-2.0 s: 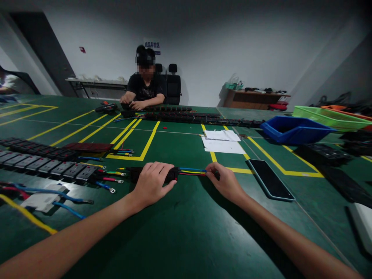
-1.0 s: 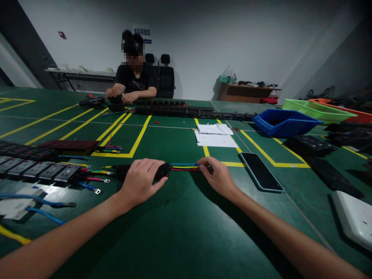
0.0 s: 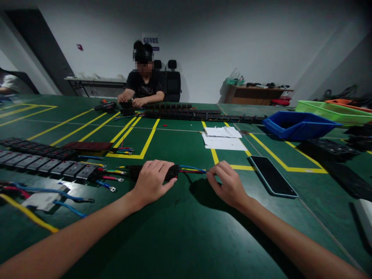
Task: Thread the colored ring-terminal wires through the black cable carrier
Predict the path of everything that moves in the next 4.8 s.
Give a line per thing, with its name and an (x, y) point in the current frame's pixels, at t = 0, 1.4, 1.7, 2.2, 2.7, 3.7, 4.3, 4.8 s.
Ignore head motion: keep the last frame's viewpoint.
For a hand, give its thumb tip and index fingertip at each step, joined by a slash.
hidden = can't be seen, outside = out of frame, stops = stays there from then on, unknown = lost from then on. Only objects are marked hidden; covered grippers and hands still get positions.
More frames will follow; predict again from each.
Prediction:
right hand: (209, 173)/(210, 179) (208, 171)/(212, 177) (207, 169)/(212, 175) (207, 168)/(214, 176) (203, 173)/(212, 177) (206, 168)/(213, 172) (207, 168)/(210, 172) (205, 170)/(212, 175)

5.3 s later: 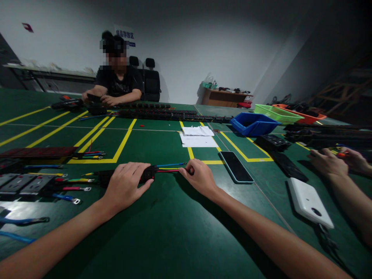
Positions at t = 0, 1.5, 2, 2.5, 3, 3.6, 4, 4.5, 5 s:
right hand: (182, 169)/(188, 173) (184, 167)/(189, 173) (185, 165)/(188, 170) (187, 163)/(184, 165) (188, 164)/(183, 168) (184, 167)/(186, 169) (182, 169)/(184, 173) (182, 171)/(184, 174) (190, 166)/(187, 169)

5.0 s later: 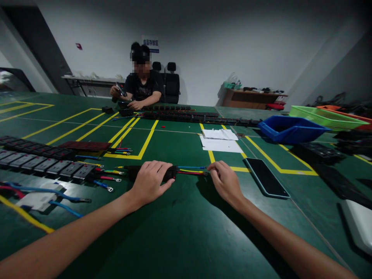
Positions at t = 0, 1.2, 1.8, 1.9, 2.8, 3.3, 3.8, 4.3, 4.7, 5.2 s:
right hand: (212, 168)/(208, 172) (196, 173)/(198, 172) (192, 173)/(196, 176) (193, 172)/(196, 177) (211, 168)/(214, 173) (213, 165)/(219, 177) (212, 168)/(213, 176) stops

